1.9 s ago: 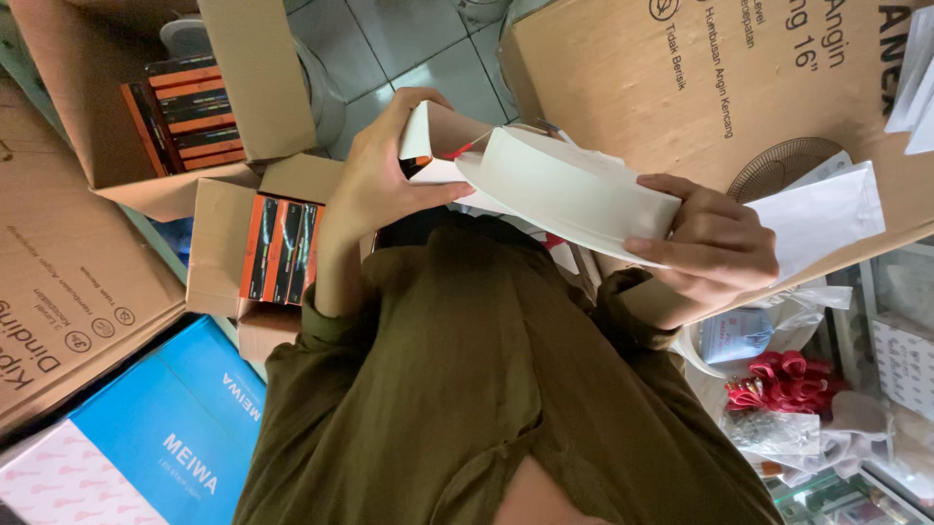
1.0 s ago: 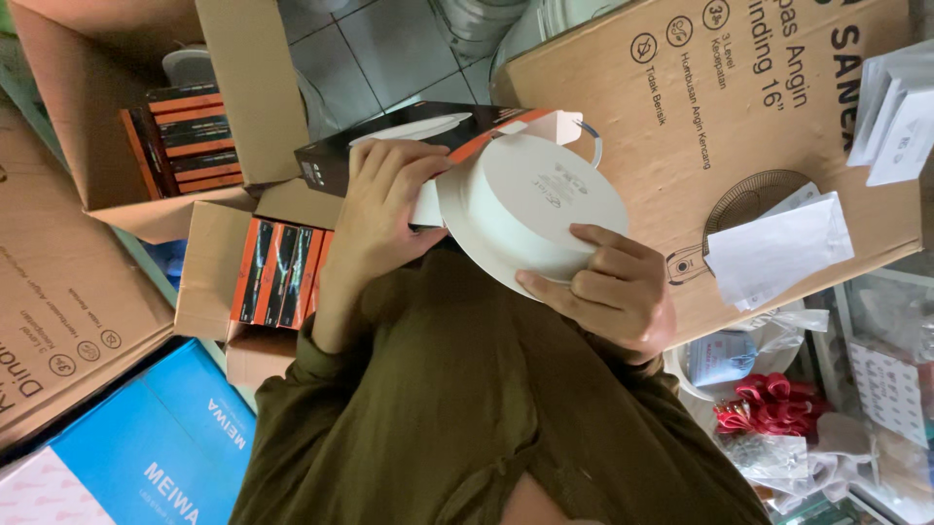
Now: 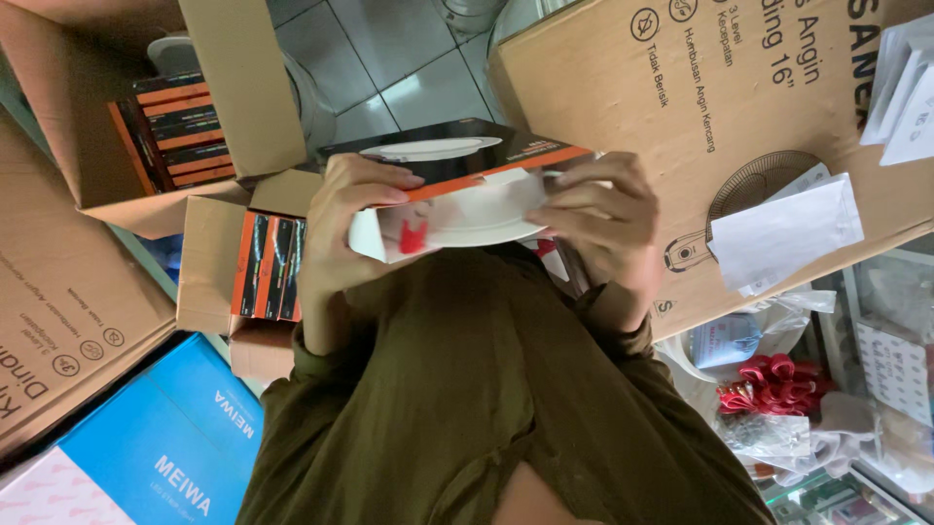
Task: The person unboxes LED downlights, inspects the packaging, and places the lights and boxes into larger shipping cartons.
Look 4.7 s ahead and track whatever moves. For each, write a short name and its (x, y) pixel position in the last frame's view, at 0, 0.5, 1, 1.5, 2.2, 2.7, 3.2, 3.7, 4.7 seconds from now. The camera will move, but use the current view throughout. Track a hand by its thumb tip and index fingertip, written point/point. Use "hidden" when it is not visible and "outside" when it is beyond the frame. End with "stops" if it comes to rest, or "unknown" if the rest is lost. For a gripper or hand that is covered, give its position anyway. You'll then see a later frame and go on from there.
round white LED downlight: (470, 214) (462, 217) (463, 212) (502, 222) (545, 197) (543, 182) (545, 182) (551, 164) (543, 161)
black and orange downlight box: (455, 178) (459, 194) (464, 191) (504, 202) (543, 200) (534, 190) (539, 192) (548, 175) (547, 189)
white paper leaflet: (788, 233) (788, 233) (788, 233) (788, 233) (788, 233) (786, 241) (750, 214) (731, 266) (594, 189)
left hand: (426, 233)/(398, 194) (419, 257)/(362, 202) (420, 247)/(359, 188) (436, 251)/(373, 184) (481, 217)/(446, 134) (479, 210)/(442, 125) (484, 210)/(446, 123) (495, 196)/(468, 105) (493, 214)/(474, 123)
right hand: (540, 237)/(539, 210) (594, 199)/(600, 181) (578, 207)/(592, 194) (641, 242)/(646, 216) (673, 228)/(712, 226) (693, 230)/(724, 225) (686, 255)/(698, 249) (819, 331)/(847, 334) (684, 198)/(699, 195)

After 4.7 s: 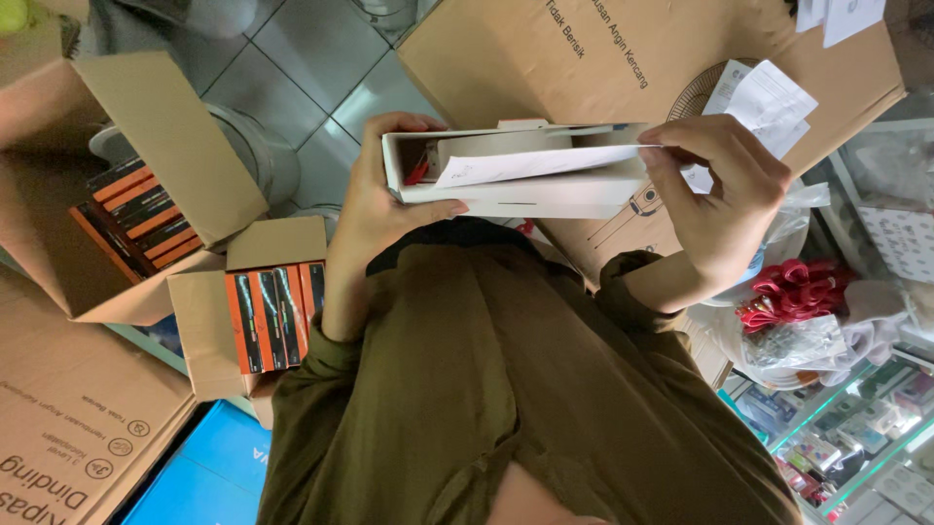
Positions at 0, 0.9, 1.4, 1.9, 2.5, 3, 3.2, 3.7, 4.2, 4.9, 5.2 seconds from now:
round white LED downlight: (499, 144) (501, 149) (505, 154) (502, 151) (479, 145) (490, 143) (447, 154) (507, 152) (487, 154) (504, 145) (501, 152)
black and orange downlight box: (511, 171) (506, 172) (506, 173) (510, 171) (501, 164) (505, 162) (510, 163) (523, 177) (498, 179) (534, 154) (529, 160)
white paper leaflet: (540, 163) (520, 169) (510, 177) (496, 172) (477, 165) hidden hidden hidden hidden hidden hidden
left hand: (465, 209)/(420, 125) (465, 209)/(416, 123) (466, 212)/(417, 123) (468, 205)/(367, 105) (464, 198)/(357, 104) (467, 196)/(361, 103) (470, 199)/(360, 103) (345, 195)/(393, 102) (380, 167)/(380, 149) (423, 197)/(433, 146) (395, 181)/(423, 160)
right hand: (650, 143)/(662, 136) (592, 169)/(609, 146) (577, 180)/(582, 151) (557, 178)/(544, 174) (509, 187)/(486, 156) (506, 171)/(495, 175) (498, 179)/(453, 153) (734, 175)/(692, 84) (604, 160)/(614, 142) (659, 178)/(675, 122) (635, 177)/(637, 150)

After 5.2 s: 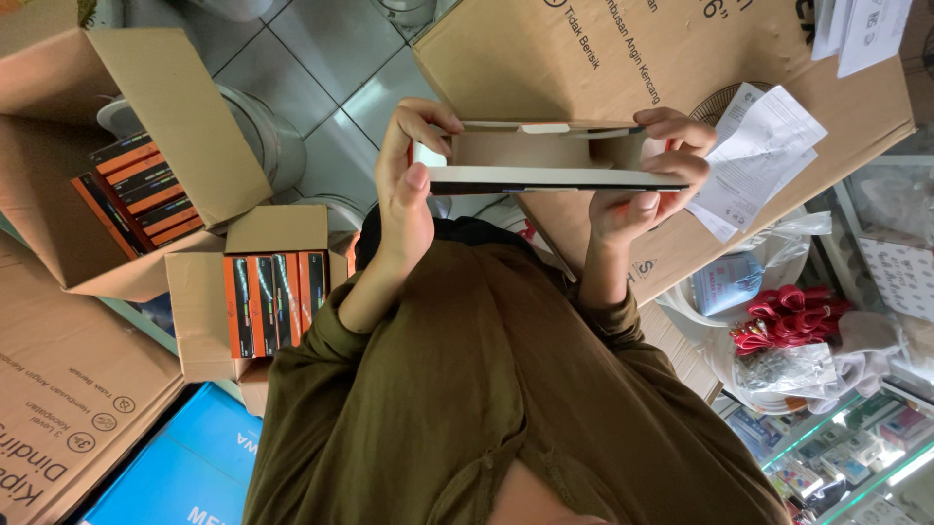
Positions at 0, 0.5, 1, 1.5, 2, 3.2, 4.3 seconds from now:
black and orange downlight box: (547, 160) (550, 157) (537, 158) (535, 159) (535, 149) (527, 143) (523, 145)
left hand: (416, 170)/(441, 152) (438, 155)/(438, 167) (437, 134)/(424, 114) (441, 136)/(413, 134) (447, 124)/(374, 80) (441, 109)/(411, 76) (440, 112)/(418, 89)
right hand: (649, 185)/(652, 160) (654, 171)/(682, 137) (652, 139)/(655, 115) (643, 141)/(659, 124) (645, 119)/(656, 108) (643, 95)/(644, 97) (586, 117)/(601, 104)

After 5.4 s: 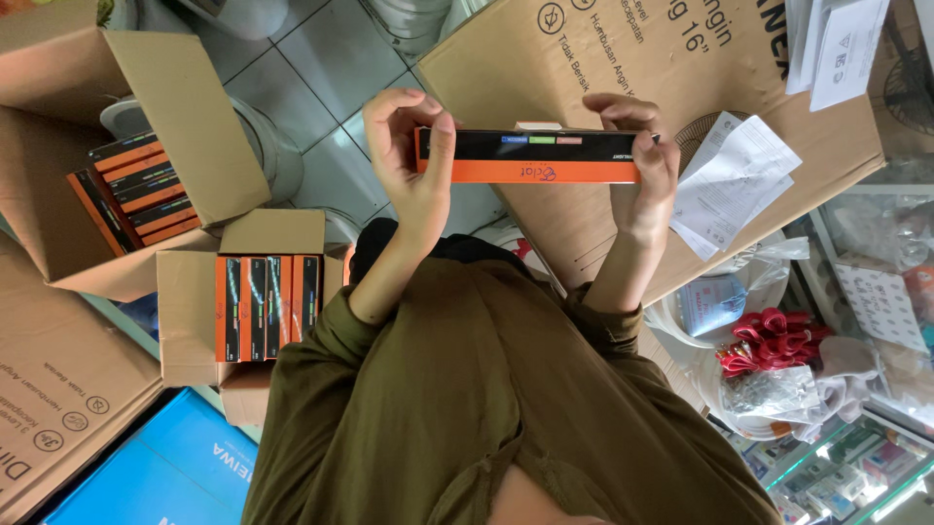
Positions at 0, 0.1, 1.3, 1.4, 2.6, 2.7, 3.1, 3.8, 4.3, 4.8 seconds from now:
black and orange downlight box: (531, 156) (528, 153) (531, 154) (528, 132) (493, 83) (493, 82) (491, 82) (454, 92) (382, 245) (258, 276)
left hand: (449, 116)/(420, 97) (443, 112)/(410, 93) (411, 99)/(387, 80) (408, 104)/(352, 70) (460, 103)/(433, 61) (459, 99)/(438, 55) (460, 96)/(433, 61) (414, 117)/(363, 49) (375, 294)/(365, 213) (288, 290)/(223, 238)
right hand: (644, 133)/(613, 114) (635, 127)/(621, 118) (568, 196)/(598, 129) (566, 191)/(613, 138) (476, 177)/(485, 155) (472, 182)/(484, 158) (470, 175)/(469, 151) (451, 235)/(454, 182) (413, 255)/(353, 204) (310, 257)/(262, 225)

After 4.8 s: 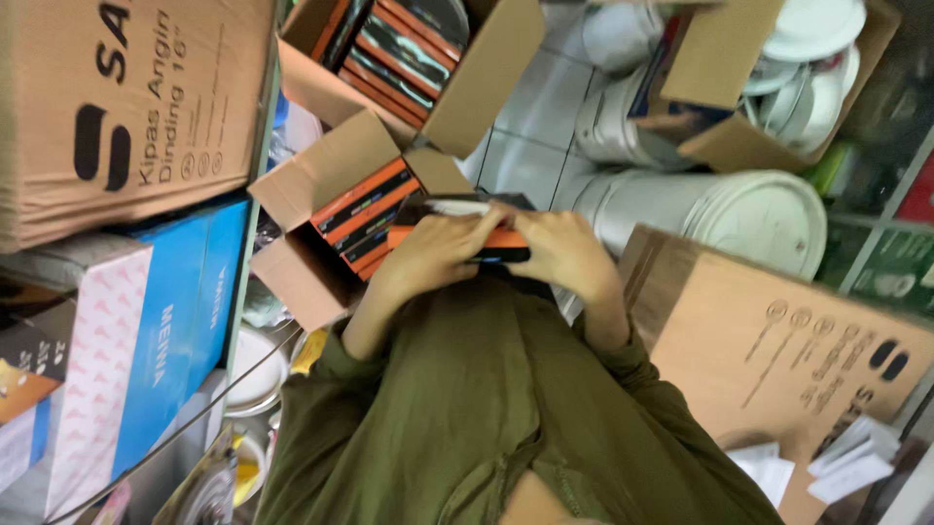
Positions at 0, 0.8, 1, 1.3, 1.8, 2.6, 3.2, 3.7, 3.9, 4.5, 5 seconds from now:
black and orange downlight box: (464, 233) outside outside outside outside outside outside stops
round white LED downlight: (442, 17) (442, 17) (442, 17) (442, 17) outside outside outside (567, 116) (606, 210) (789, 424) (848, 397)
left hand: (474, 269)/(502, 206) outside outside outside outside outside outside (535, 73)/(533, 67) (577, 177)/(576, 164) (795, 412)/(798, 374) (815, 406)/(860, 391)
right hand: (510, 266)/(506, 209) outside outside outside outside outside outside (648, 144)/(650, 163) (687, 272)/(682, 263) (781, 473)/(815, 486) (765, 464)/(816, 494)

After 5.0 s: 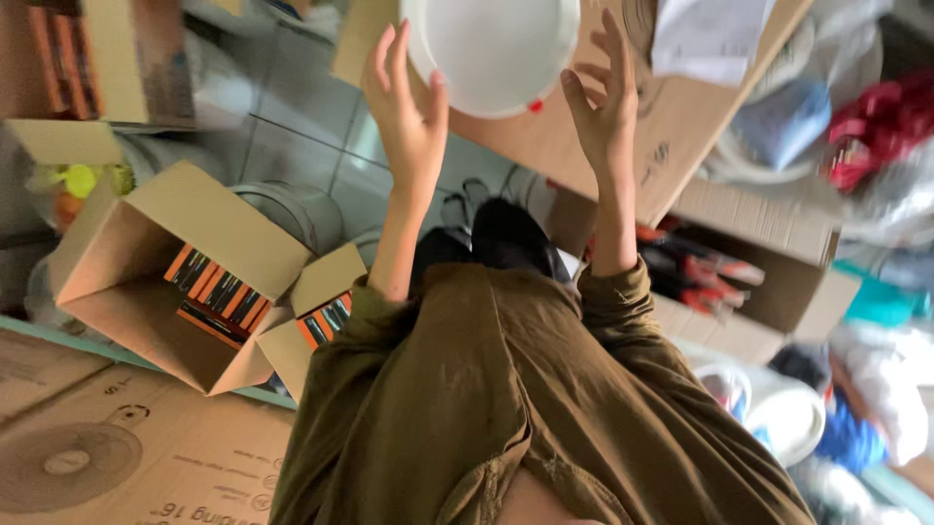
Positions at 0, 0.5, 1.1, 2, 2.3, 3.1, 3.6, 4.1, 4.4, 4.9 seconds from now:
stack of flattened black and orange boxes: (693, 274) (676, 207) (659, 216) (722, 209) (660, 177) outside outside outside stops
flattened black and orange downlight box: hidden hidden hidden hidden hidden outside outside outside outside (391, 132)
left hand: (437, 74)/(405, 35) (569, 235)/(595, 196) (587, 213)/(594, 197) (592, 190)/(606, 134) (564, 168)/(534, 108) outside unknown
right hand: (568, 73)/(610, 17) (607, 217)/(617, 193) (634, 229)/(641, 195) (806, 223)/(827, 209) (736, 216)/(766, 173) outside unknown

